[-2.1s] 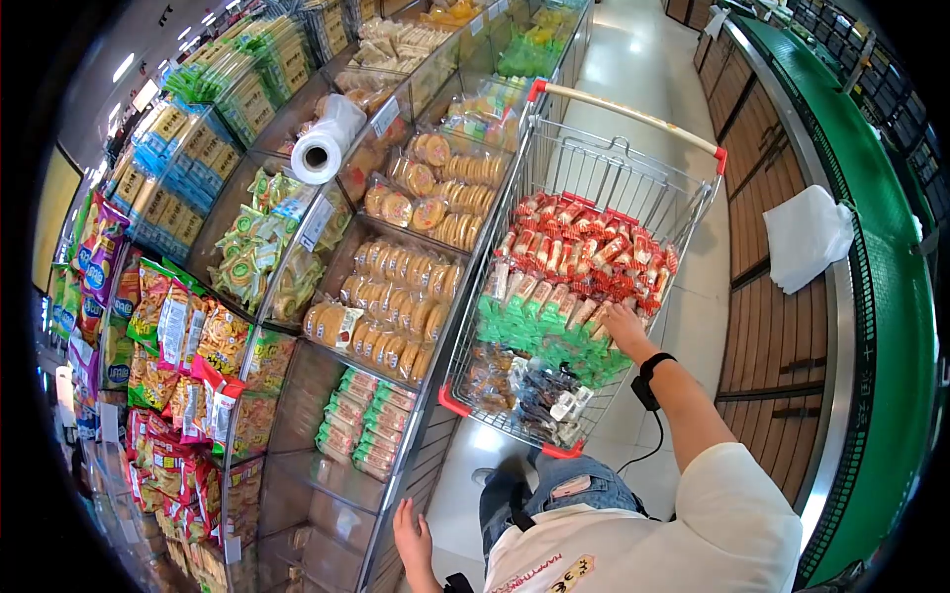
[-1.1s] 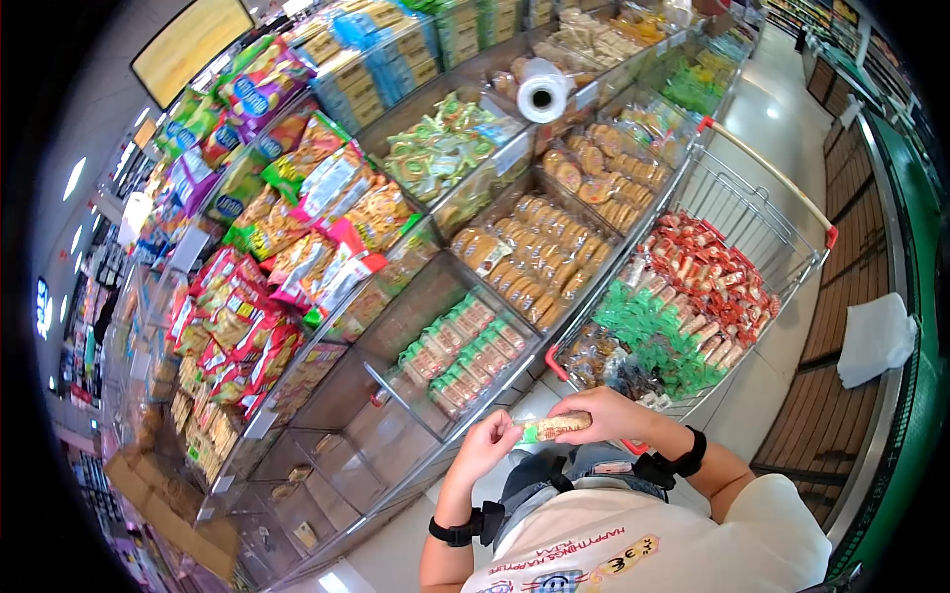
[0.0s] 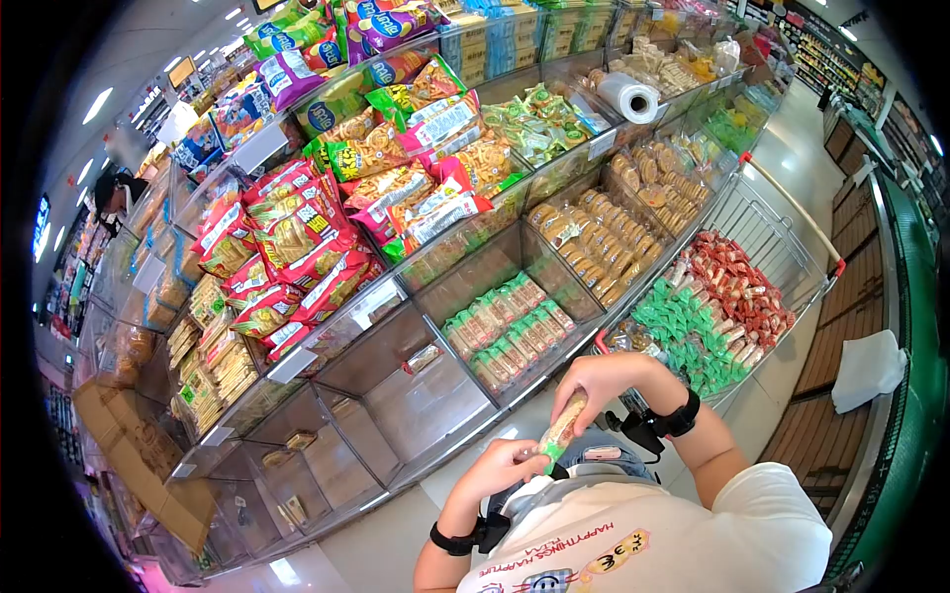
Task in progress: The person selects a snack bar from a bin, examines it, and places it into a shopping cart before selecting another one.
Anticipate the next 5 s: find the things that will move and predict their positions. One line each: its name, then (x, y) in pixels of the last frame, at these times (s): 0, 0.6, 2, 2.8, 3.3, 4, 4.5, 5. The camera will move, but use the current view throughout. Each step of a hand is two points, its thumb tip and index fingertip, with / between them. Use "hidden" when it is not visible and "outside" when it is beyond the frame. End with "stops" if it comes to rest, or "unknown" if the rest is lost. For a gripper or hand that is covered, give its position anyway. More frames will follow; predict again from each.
green-ended wrapped snack bar: (563, 427) (526, 387) (524, 309) hidden hidden hidden hidden hidden
green-ended wrapped snack bar: hidden hidden hidden hidden hidden hidden (677, 286) (647, 362)
left hand: (544, 457)/(539, 467) (516, 417)/(513, 434) (462, 380)/(455, 372) (464, 433)/(458, 423) (517, 418)/(510, 410) (585, 483)/(575, 473) (598, 523)/(586, 519) (604, 454)/(595, 449)
right hand: (582, 433)/(558, 421) (546, 389)/(520, 380) (511, 302)/(512, 294) (540, 317)/(537, 311) (662, 363)/(661, 354) (703, 298)/(699, 294) (691, 289)/(686, 284) (660, 371)/(653, 354)

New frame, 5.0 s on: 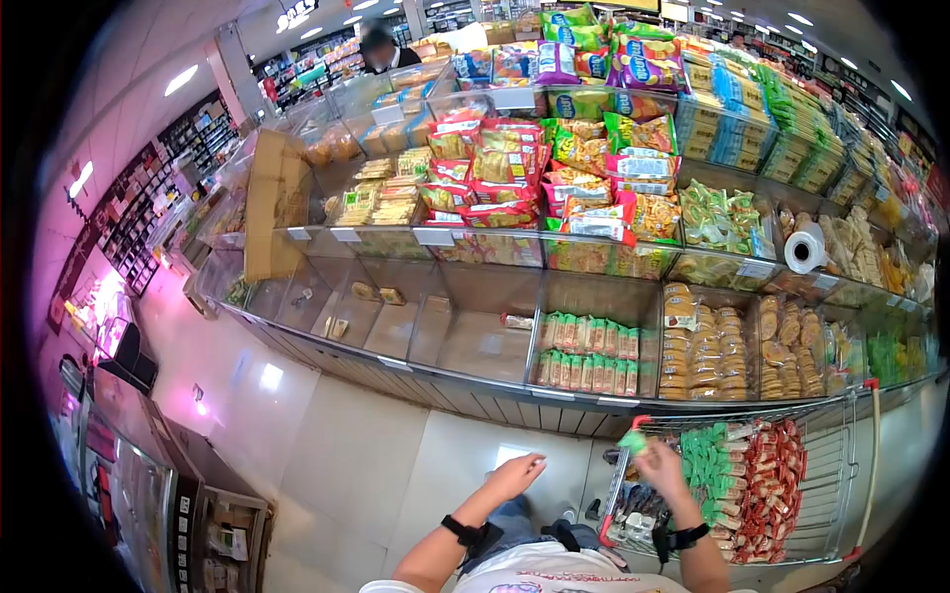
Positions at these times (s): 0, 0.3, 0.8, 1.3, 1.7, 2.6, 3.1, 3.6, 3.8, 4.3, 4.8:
green-ended wrapped snack bar: (640, 448) (544, 451) (461, 390) (444, 372) (477, 373) (624, 340) (621, 357) (633, 343) (633, 343) hidden hidden
left hand: (542, 466)/(542, 461) (533, 432)/(531, 442) (435, 366)/(432, 372) (425, 347)/(428, 359) (465, 357)/(457, 365) (486, 345)/(487, 351) (507, 341)/(507, 347) (499, 342)/(497, 348) (485, 348)/(483, 353) (467, 385)/(467, 388) (488, 402)/(487, 402)
right hand: (640, 461)/(649, 445) (540, 464)/(545, 440) (462, 405)/(473, 392) (445, 381)/(453, 373) (474, 377)/(488, 374) (621, 342)/(631, 345) (613, 357)/(616, 357) (611, 350)/(626, 350) (608, 355)/(615, 355) (604, 404)/(608, 403) (650, 510)/(654, 514)

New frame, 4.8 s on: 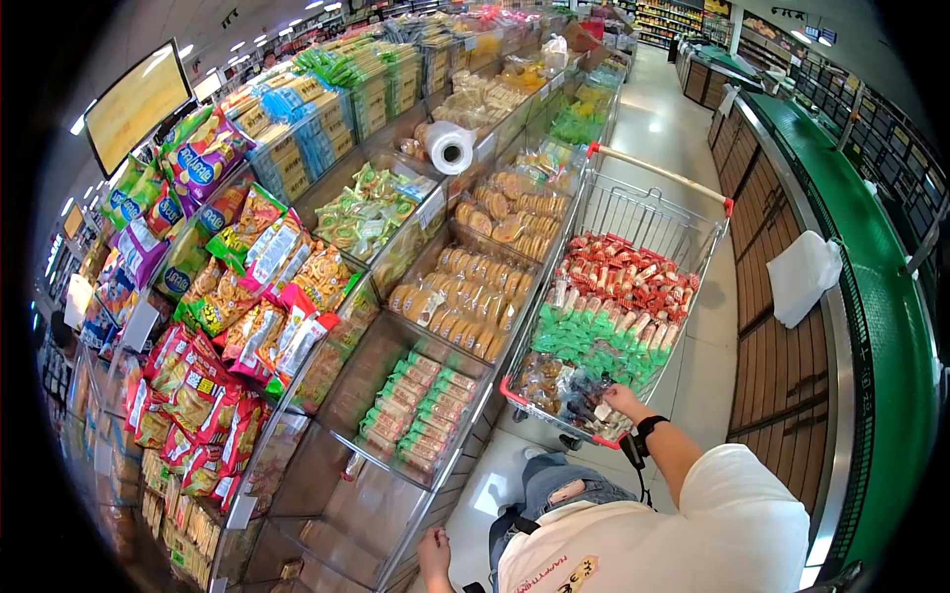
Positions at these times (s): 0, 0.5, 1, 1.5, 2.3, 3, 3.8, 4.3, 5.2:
green-ended wrapped snack bar: hidden hidden (603, 313) (588, 331) (431, 508) (408, 533) (382, 479) (414, 358) (413, 358)
left hand: (442, 533)/(441, 533) (457, 515)/(457, 516) (461, 511)/(461, 513) (462, 474)/(458, 473) (418, 514)/(429, 504) (394, 540)/(396, 546) (369, 484)/(369, 487) (361, 501)/(351, 494) (367, 512)/(360, 507)
right hand: (602, 399)/(607, 395) (614, 340)/(618, 341) (606, 319)/(613, 319) (588, 328)/(588, 328) (453, 501)/(427, 485) (432, 515)/(404, 516) (405, 482)/(389, 467) (422, 369)/(422, 354) (421, 370)/(410, 357)

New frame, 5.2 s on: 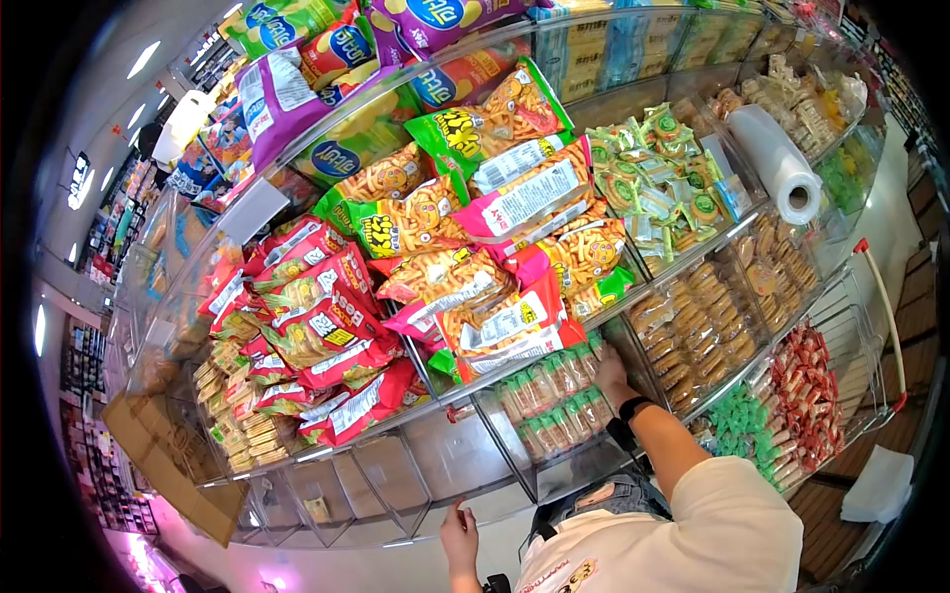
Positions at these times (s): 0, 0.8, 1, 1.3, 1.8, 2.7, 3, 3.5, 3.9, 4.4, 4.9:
green-ended wrapped snack bar: (600, 350) (602, 371) (602, 371) (602, 371) (602, 371) hidden hidden hidden hidden hidden hidden
green-ended wrapped snack bar: hidden hidden hidden hidden hidden hidden (785, 458) (783, 455) (765, 466) (630, 544) (551, 585)
left hand: (468, 512)/(464, 503) (538, 563)/(542, 553) (558, 581)/(568, 570) (570, 591)/(565, 582) (576, 568)/(568, 562) (567, 538)/(567, 528) (552, 533)/(553, 523) (558, 535)/(556, 526) (579, 530)/(575, 520) (609, 544)/(601, 549) (527, 590)/outside
right hand: (599, 366)/(595, 345) (615, 551)/(606, 547) (610, 574)/(608, 568) (608, 584)/(609, 577) (618, 567)/(618, 561) (740, 488)/(741, 481) (784, 467)/(791, 449) (784, 461)/(786, 449) (763, 479)/(772, 468) (646, 558)/(654, 546) (577, 591)/(568, 583)

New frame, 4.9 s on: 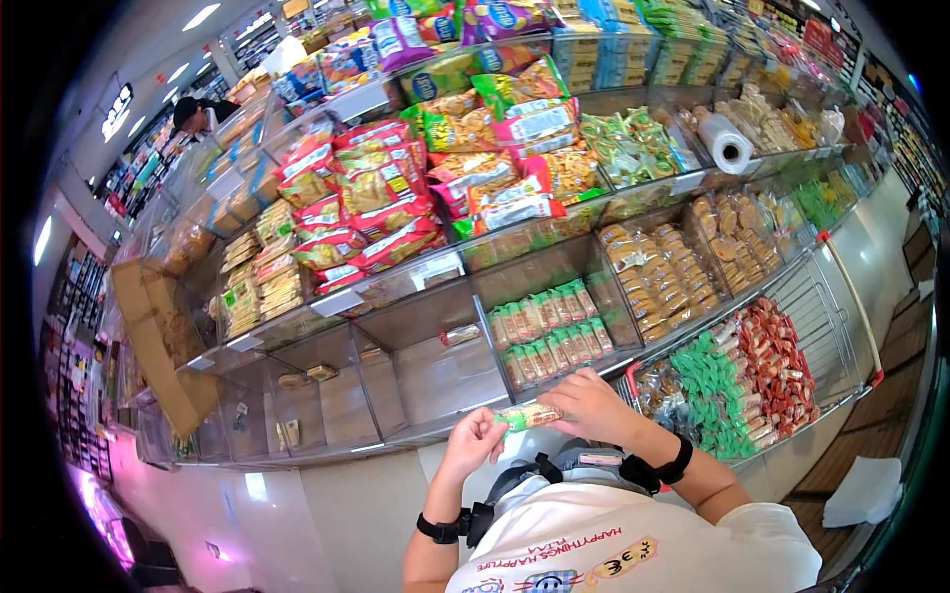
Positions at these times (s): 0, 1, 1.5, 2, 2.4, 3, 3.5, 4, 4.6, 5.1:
green-ended wrapped snack bar: (528, 417) (502, 418) (520, 370) (516, 370) (516, 374) (514, 363) hidden hidden hidden hidden
left hand: (503, 424)/(493, 431) (464, 436)/(465, 434) (436, 421)/(439, 417) (435, 421)/(438, 418) (428, 436)/(432, 432) (435, 475)/(439, 472) (478, 457)/(481, 452) (546, 464)/(545, 458) (559, 477)/(557, 470) (575, 455)/(575, 451)
right hand: (554, 427)/(547, 405) (512, 426)/(509, 410) (515, 375)/(523, 365) (509, 371)/(516, 365) (510, 361)/(513, 372) (512, 365)/(514, 363) (626, 390)/(628, 379) (732, 390)/(736, 384) (743, 370)/(743, 361) (723, 383)/(730, 380)

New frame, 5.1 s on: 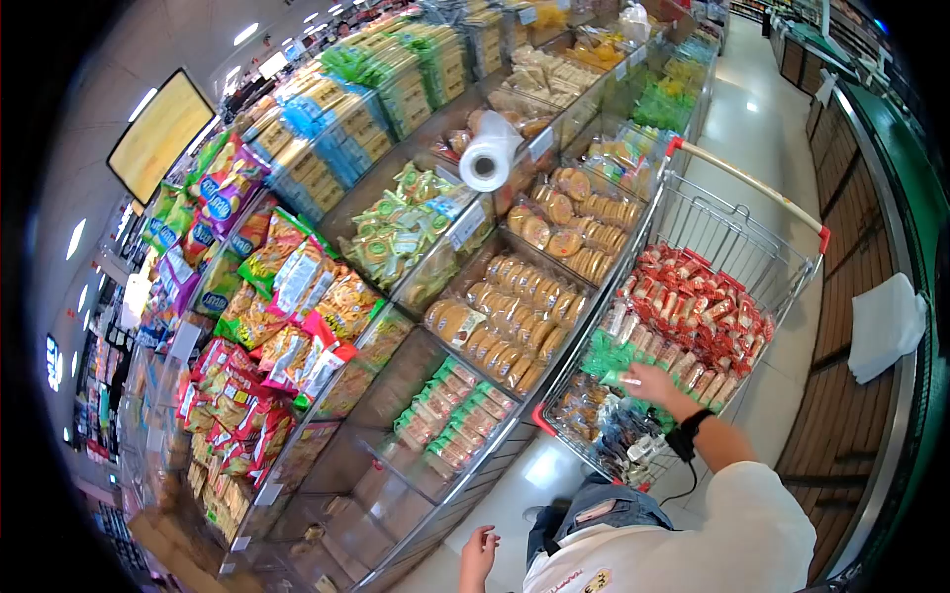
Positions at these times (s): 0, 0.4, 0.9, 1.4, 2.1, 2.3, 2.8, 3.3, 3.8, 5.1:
green-ended wrapped snack bar: (622, 380) (479, 508) (421, 552) (395, 571) outside outside (383, 589) (402, 556) (441, 458) (447, 451)
left hand: (492, 535)/(493, 530) (458, 517)/(463, 521) (421, 558)/(418, 561) (380, 576)/(387, 580) outside outside outside (383, 556)/(383, 559) (371, 549)/(368, 544) (389, 586)/(386, 581)
right hand: (624, 387)/(632, 378) (493, 516)/(482, 500) (437, 554)/(418, 547) (407, 577)/(393, 563) (389, 590)/(380, 582) (385, 590)/(376, 583) (391, 584)/(380, 577) (411, 561)/(410, 546) (437, 461)/(452, 460) (443, 458)/(455, 452)

